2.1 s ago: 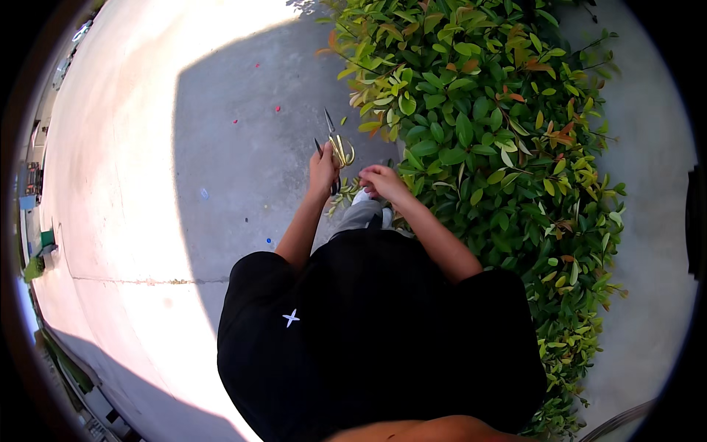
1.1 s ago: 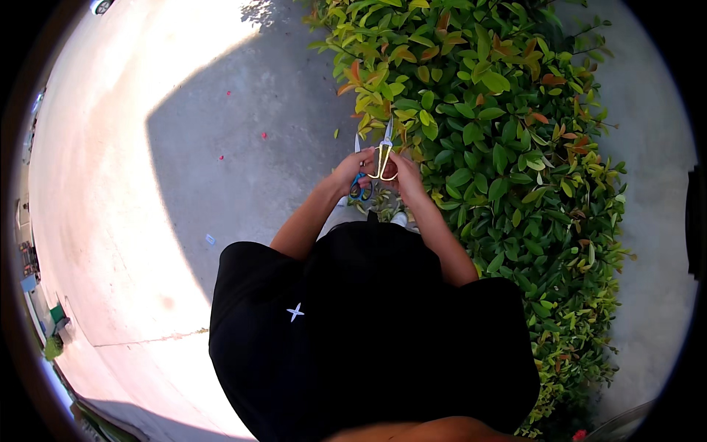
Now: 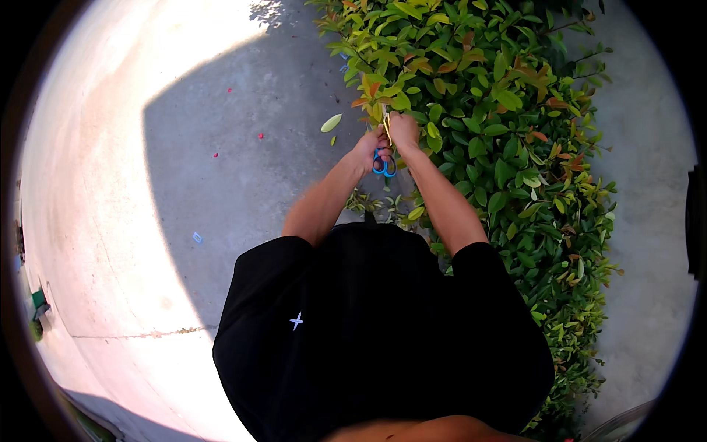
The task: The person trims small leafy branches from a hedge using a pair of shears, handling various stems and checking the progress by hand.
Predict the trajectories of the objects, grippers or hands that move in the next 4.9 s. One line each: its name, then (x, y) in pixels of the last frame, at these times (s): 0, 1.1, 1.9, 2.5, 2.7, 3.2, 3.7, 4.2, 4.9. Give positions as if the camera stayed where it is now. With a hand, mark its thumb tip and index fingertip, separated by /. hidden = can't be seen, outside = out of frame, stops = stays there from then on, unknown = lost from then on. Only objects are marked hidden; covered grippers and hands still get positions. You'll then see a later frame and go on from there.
gold-handled shears: (387, 122) (439, 193) (404, 176) (399, 146) (386, 154) (396, 116) (399, 141) (390, 103) (451, 88)
blue-handled scissors: (382, 156) (397, 160) (372, 167) (353, 162) (348, 162) (353, 153) (360, 132) (359, 125) (377, 138)
left hand: (382, 124)/(383, 136) (410, 168)/(394, 160) (376, 175)/(370, 174) (360, 170)/(354, 171) (356, 169)/(351, 171) (362, 156)/(359, 158) (371, 133)/(368, 135) (374, 127)/(373, 129) (391, 141)/(387, 147)
right hand: (394, 111)/(390, 123) (423, 200)/(425, 194) (394, 167)/(397, 182) (394, 131)/(393, 148) (376, 147)/(384, 161) (389, 104)/(388, 123) (396, 125)/(388, 148) (390, 88)/(388, 107) (457, 74)/(445, 89)

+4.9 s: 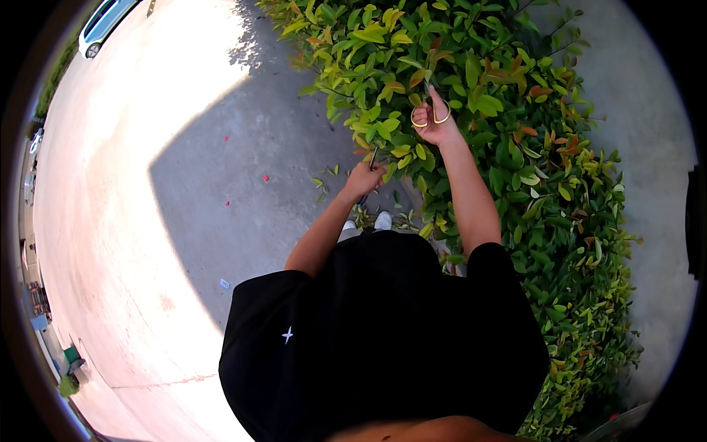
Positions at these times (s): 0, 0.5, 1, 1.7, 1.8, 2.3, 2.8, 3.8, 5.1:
gold-handled shears: (429, 104) (394, 150) (408, 110) (430, 163) (432, 159) (403, 137) (402, 143) (446, 169) (447, 183)
blue-handled scissors: (370, 169) (369, 176) (362, 180) (392, 90) (392, 90) (372, 119) (370, 128) (460, 85) (428, 106)
left hand: (384, 168)/(382, 175) (383, 177)/(380, 185) (376, 179)/(374, 188) (406, 91)/(388, 76) (403, 93)/(394, 91) (383, 119)/(379, 125) (380, 128)/(377, 137) (478, 102)/(465, 74) (441, 116)/(435, 96)
right hand: (431, 87)/(423, 107) (390, 137)/(390, 162) (413, 93)/(400, 120) (428, 150)/(420, 168) (429, 147)/(423, 167) (392, 119)/(396, 140) (393, 127)/(395, 147) (445, 158)/(434, 174) (452, 171)/(436, 187)

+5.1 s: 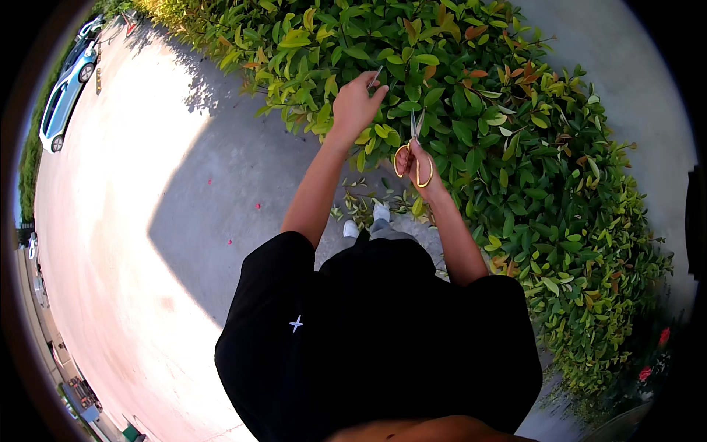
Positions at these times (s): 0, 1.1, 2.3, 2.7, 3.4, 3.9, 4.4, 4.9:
gold-handled shears: (414, 151) (419, 150) (442, 109) (499, 116) (472, 80) (449, 64) (456, 76) (452, 83)
blue-handled scissors: (370, 86) (363, 144) (412, 83) (454, 166) (413, 82) (408, 69) (424, 38) (424, 31)
left hand: (386, 90)/(374, 74) (372, 151)/(373, 143) (419, 90)/(411, 93) (462, 174)/(457, 170) (432, 88)/(426, 90) (426, 72)/(424, 75) (430, 45)/(421, 36) (429, 39)/(425, 36)
right hand: (414, 138)/(406, 160) (412, 142)/(416, 164) (437, 119)/(454, 122) (483, 118)/(499, 139) (461, 87)/(484, 96) (439, 70)/(462, 74) (444, 82)/(469, 90) (437, 84)/(462, 95)

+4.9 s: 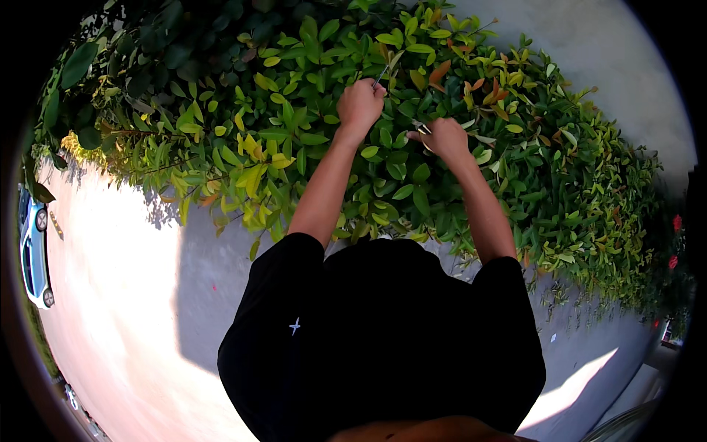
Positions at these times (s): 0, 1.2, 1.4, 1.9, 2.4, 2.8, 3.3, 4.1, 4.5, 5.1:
gold-handled shears: (423, 130) (495, 142) (491, 137) (480, 129) (465, 118) (482, 93) (418, 67) (437, 70) (439, 60) (464, 84)
blue-handled scissors: (374, 85) (480, 97) (484, 95) (478, 91) (466, 81) (379, 48) (399, 32) (406, 15) (423, 28) (451, 42)
left hand: (383, 93)/(377, 89) (483, 110)/(477, 93) (481, 108)/(479, 95) (481, 100)/(474, 95) (465, 90)/(460, 84) (399, 54)/(378, 53) (409, 35)/(398, 36) (408, 21)/(400, 11) (427, 34)/(419, 37) (453, 46)/(446, 35)
right hand: (410, 140)/(436, 138) (480, 149)/(503, 156) (474, 141)/(496, 144) (468, 137)/(486, 137) (457, 124)/(475, 127) (471, 100)/(490, 106) (411, 76)/(429, 73) (422, 75)/(447, 84) (428, 65)/(447, 72) (450, 87)/(471, 94)

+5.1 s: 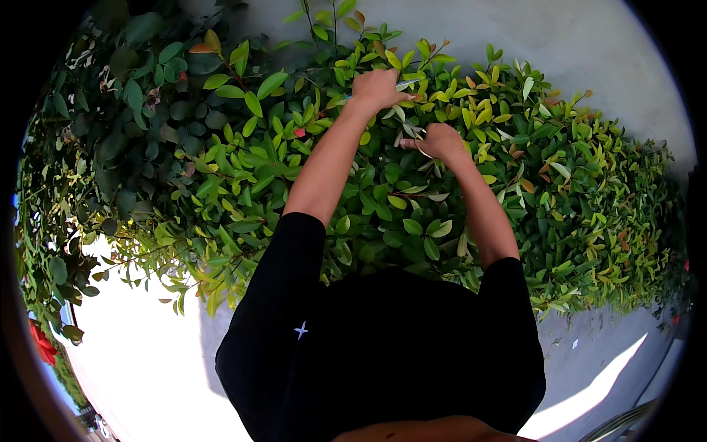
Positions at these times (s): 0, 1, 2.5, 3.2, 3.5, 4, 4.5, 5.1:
gold-handled shears: (420, 135) (430, 126) (485, 162) (500, 155) (493, 141) (507, 144) (476, 112) (432, 82)
blue-handled scissors: (397, 86) (401, 86) (472, 110) (462, 103) (453, 104) (448, 123) (428, 121) (397, 119)
left hand: (399, 92)/(391, 77) (401, 91)/(395, 90) (480, 125)/(473, 112) (462, 110)/(458, 104) (461, 114)/(454, 105) (458, 129)/(452, 121) (440, 123)/(433, 117) (408, 119)/(401, 115)
right hand: (401, 147)/(432, 143) (417, 133)/(443, 135) (467, 169)/(495, 174) (483, 161)/(510, 170) (475, 146)/(500, 150) (490, 150)/(515, 159) (462, 117)/(487, 124) (420, 83)/(443, 83)

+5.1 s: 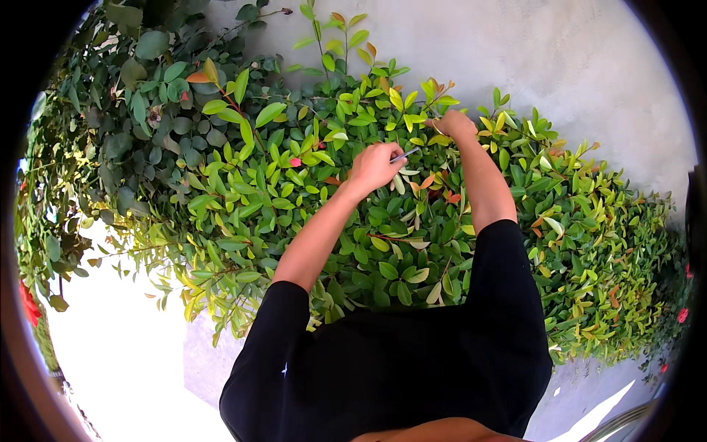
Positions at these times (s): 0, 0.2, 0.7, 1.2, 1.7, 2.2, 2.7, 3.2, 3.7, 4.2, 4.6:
gold-handled shears: (437, 124) (435, 118) (439, 150) (410, 129) (418, 133) (378, 143) (285, 167) (280, 169) (279, 163) (284, 164) (279, 159)
blue-handled scissors: (393, 160) (393, 158) (387, 145) (382, 152) (393, 159) (337, 162) (279, 193) (269, 192) (261, 194) (263, 198) (261, 191)
left hand: (404, 162)/(399, 156) (402, 161)/(397, 156) (397, 149)/(394, 148) (388, 156)/(385, 158) (399, 166)/(396, 167) (352, 156)/(345, 150) (279, 170)/(287, 176) (268, 171)/(277, 176) (263, 164)/(268, 177) (268, 167)/(268, 180) (265, 160)/(261, 172)
right hand: (425, 124)/(449, 126) (426, 120)/(445, 123) (426, 162)/(452, 160) (399, 135)/(421, 134) (405, 139)/(429, 155) (368, 156)/(389, 155) (289, 173)/(289, 173) (283, 156)/(297, 166) (288, 147)/(298, 156) (296, 148)/(308, 154) (288, 144)/(297, 149)

